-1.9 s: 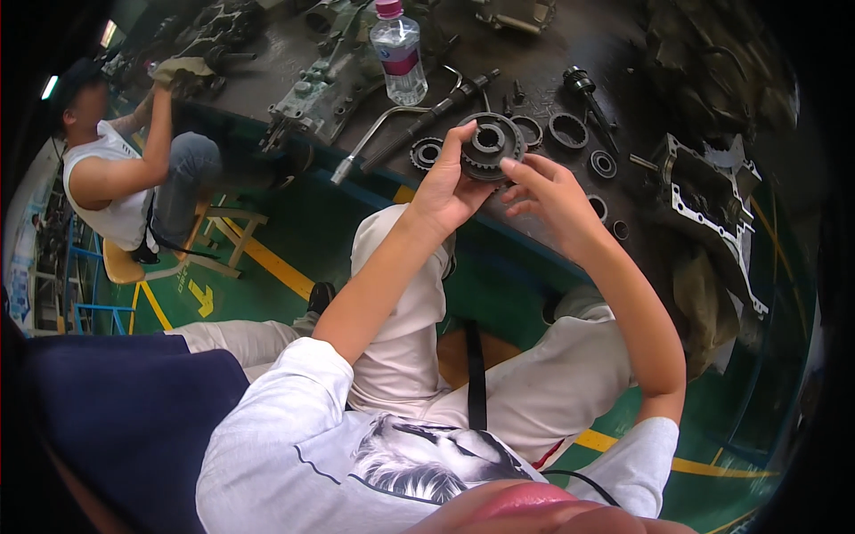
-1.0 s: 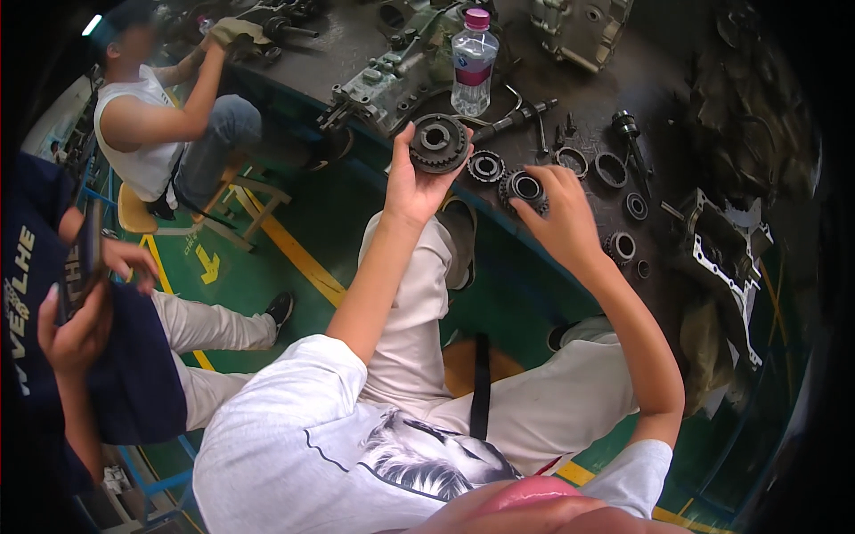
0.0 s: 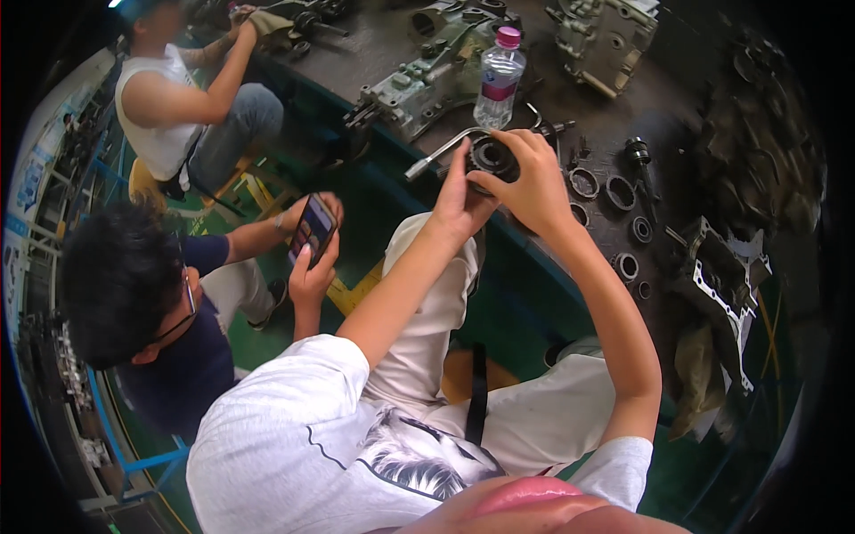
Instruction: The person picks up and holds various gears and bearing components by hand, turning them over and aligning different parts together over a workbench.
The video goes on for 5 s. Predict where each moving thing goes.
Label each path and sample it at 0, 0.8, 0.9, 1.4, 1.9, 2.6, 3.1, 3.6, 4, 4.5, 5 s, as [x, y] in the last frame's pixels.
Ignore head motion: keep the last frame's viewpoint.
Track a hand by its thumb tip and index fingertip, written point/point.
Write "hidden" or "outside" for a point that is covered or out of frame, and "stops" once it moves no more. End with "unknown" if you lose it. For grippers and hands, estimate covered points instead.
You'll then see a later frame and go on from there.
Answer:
large synchronizer hub gear: [486, 160] [488, 166] [497, 168] [522, 182] [518, 172] [505, 171] [500, 167] [499, 165] [491, 163] stops
small splined hub: [494, 155] [498, 158] [510, 160] [534, 171] [628, 209] [643, 248] [635, 261] [597, 255] stops
small helical gear with collar: [625, 267] [625, 267] [625, 267] [625, 267] [625, 267] [625, 267] [625, 267] [628, 269] [631, 271] [631, 242] [571, 207]
left hand: [464, 138]/[493, 138] [471, 139]/[499, 138] [478, 144]/[508, 142] [504, 156]/[533, 149] [488, 150]/[514, 147] [478, 150]/[503, 147] [473, 148]/[500, 143] [467, 147]/[495, 139] [460, 146]/[488, 140] stops
right hand: [481, 176]/[497, 134] [499, 177]/[509, 134] [505, 177]/[519, 135] [540, 192]/[544, 142] [614, 227]/[632, 192] [629, 265]/[644, 233] [626, 276]/[640, 244] [589, 275]/[604, 240] [622, 286]/[641, 258] [621, 261]/[635, 226] [576, 228]/[569, 188]

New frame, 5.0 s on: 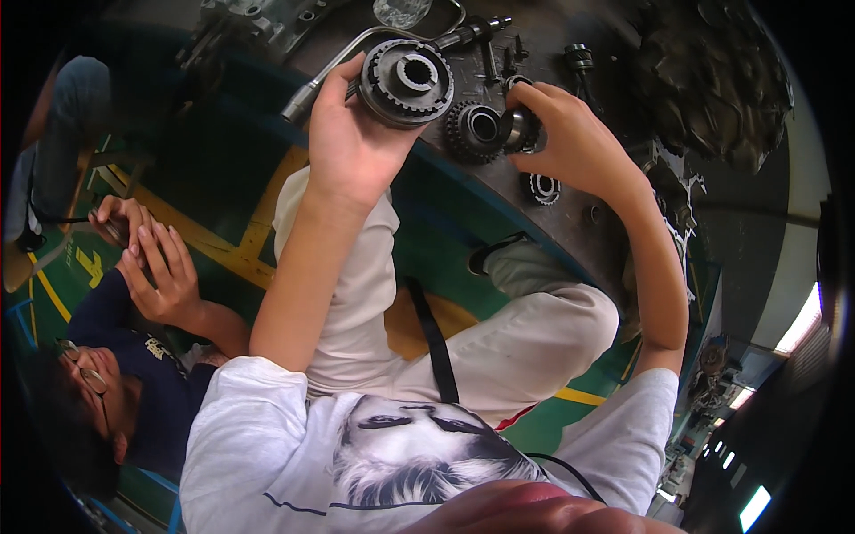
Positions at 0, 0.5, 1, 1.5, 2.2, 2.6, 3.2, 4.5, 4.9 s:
large synchronizer hub gear: [406, 81] [405, 82] [407, 82] [407, 87] [399, 87] [403, 89] [386, 83] [412, 77] [399, 74]
small helical gear with collar: [521, 129] [496, 122] [498, 122] [505, 121] [500, 115] [499, 127] [572, 139] [572, 166] [572, 166]
dark synchronizer sleeve ring: [565, 106] [565, 106] [565, 106] [565, 106] [565, 106] [565, 106] [565, 106] [563, 102] [498, 114]
left hand: [357, 58]/[395, 44] [360, 57]/[393, 46] [364, 56]/[392, 45] [365, 63]/[391, 55] [358, 63]/[389, 53] [359, 64]/[394, 56] [349, 61]/[387, 51] [366, 58]/[416, 40] [353, 58]/[404, 37]
right hand: [527, 155]/[515, 104] [507, 145]/[484, 93] [492, 146]/[485, 92] [506, 148]/[498, 93] [477, 134]/[518, 99] [476, 141]/[497, 97] [547, 143]/[568, 117] [543, 104]/[568, 85] [485, 138]/[506, 81]

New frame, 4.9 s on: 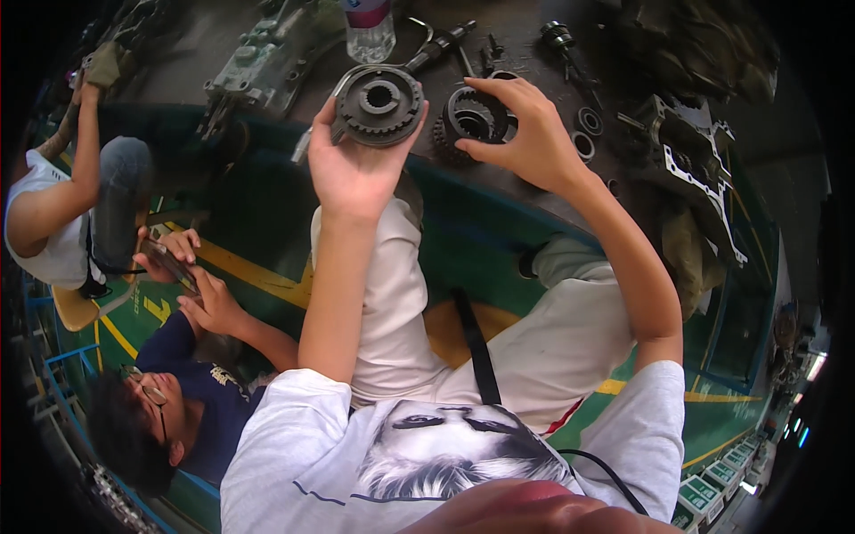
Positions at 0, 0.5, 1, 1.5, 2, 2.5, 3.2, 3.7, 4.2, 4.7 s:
large synchronizer hub gear: [379, 104] [383, 105] [382, 106] [381, 107] [374, 109] [372, 110] [370, 111] [377, 110] [374, 111] [399, 113]
dark synchronizer sleeve ring: [477, 115] [477, 126] [601, 144] [586, 143] [582, 145] [581, 144] [584, 145] [583, 145] [606, 164] [585, 196]
right hand: [472, 140]/[477, 81] [466, 150]/[473, 94] [589, 166]/[604, 109] [575, 165]/[585, 114] [575, 169]/[574, 116] [578, 167]/[572, 117] [583, 172]/[568, 119] [583, 170]/[567, 120] [602, 189]/[594, 138] [589, 222]/[575, 175]

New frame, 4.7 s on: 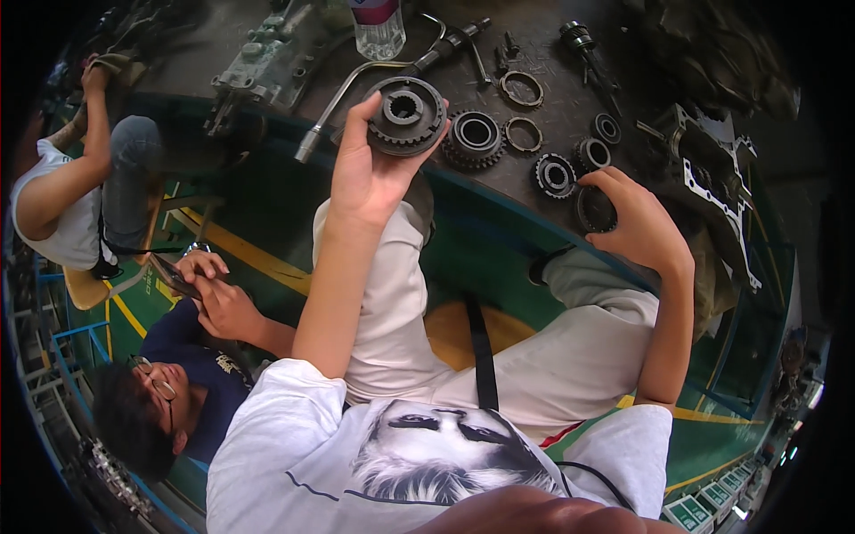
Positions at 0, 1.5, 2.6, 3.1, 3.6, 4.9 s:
large synchronizer hub gear: [405, 115] [379, 136] hidden hidden hidden [411, 117]
large helical gear with shiny bore: [472, 139] [397, 126] [407, 109] [407, 106] [421, 108] [474, 144]
left hand: [372, 97]/[411, 88] [386, 101]/[397, 109] [406, 86]/[408, 99] [393, 92]/[387, 93] [434, 109]/[418, 82] [596, 153]/[588, 125]
right hand: [598, 237]/[588, 186] [400, 169]/[391, 89] [400, 146]/[417, 81] [397, 142]/[418, 91] [413, 142]/[437, 78] [581, 221]/[611, 173]

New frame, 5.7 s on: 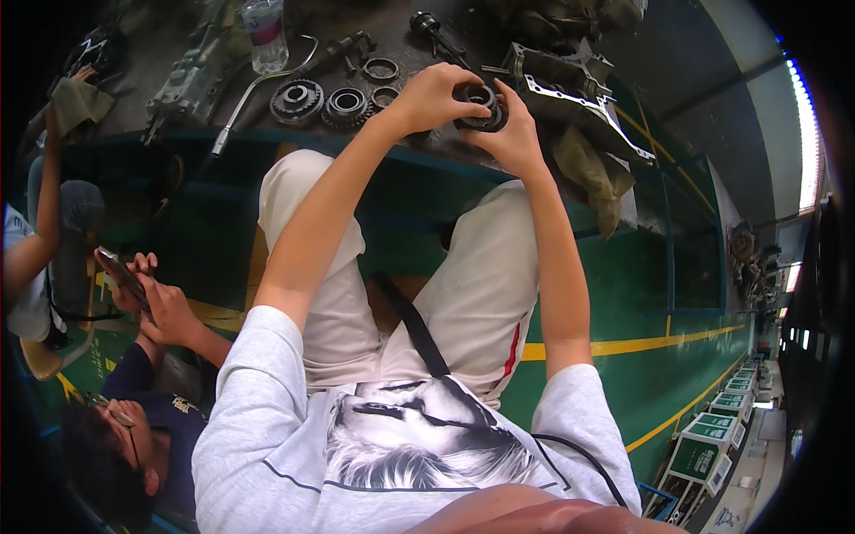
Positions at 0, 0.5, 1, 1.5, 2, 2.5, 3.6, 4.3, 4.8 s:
small helical gear with collar: [477, 103] [473, 103] [481, 93] [477, 95] [467, 107] [462, 108] [461, 113] [498, 99] [488, 102]
dark synchronizer sleeve ring: [482, 108] [478, 108] [482, 97] [468, 103] [449, 109] [443, 112] [442, 117] [435, 108] [440, 95]
left hand: [483, 111]/[477, 82] [480, 114]/[479, 84] [487, 83]/[485, 66] [480, 77]/[484, 90] [438, 78]/[470, 87] [438, 78]/[471, 87] [443, 77]/[471, 87] [437, 69]/[455, 97] [421, 64]/[456, 62]
right hand: [468, 133]/[496, 83] [463, 132]/[494, 79] [461, 118]/[490, 72] [464, 115]/[484, 81] [460, 123]/[475, 84] [459, 128]/[472, 88] [456, 129]/[474, 90] [508, 99]/[501, 87] [496, 101]/[491, 91]

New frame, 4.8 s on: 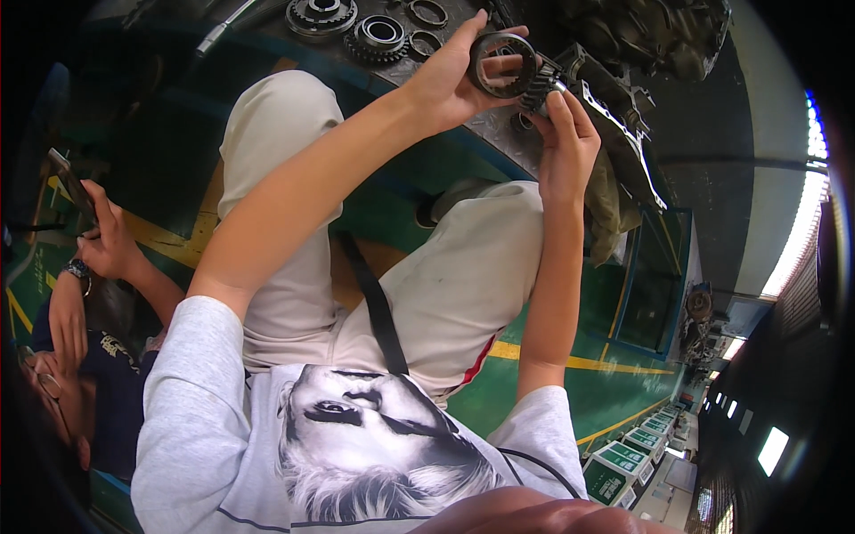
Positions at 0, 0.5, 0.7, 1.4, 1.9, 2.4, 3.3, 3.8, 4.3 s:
small helical gear with collar: [542, 92] [527, 90] [527, 91] [526, 95] [523, 97] [525, 98] [526, 96] [525, 103] [536, 98]
dark synchronizer sleeve ring: [502, 64] [508, 91] [505, 92] [501, 94] [499, 97] [502, 97] [504, 92] [500, 105] [473, 22]
left hand: [487, 22]/[523, 37] [496, 49]/[535, 63] [494, 49]/[534, 65] [496, 48]/[532, 77] [494, 48]/[531, 81] [495, 49]/[533, 81] [501, 48]/[541, 70] [503, 60]/[532, 86] [502, 34]/[492, 4]
right hand: [551, 95]/[546, 81] [520, 89]/[543, 85] [520, 89]/[541, 89] [507, 111]/[540, 71] [504, 114]/[537, 79] [505, 110]/[546, 86] [507, 113]/[549, 83] [503, 117]/[539, 79] [558, 97]/[530, 77]

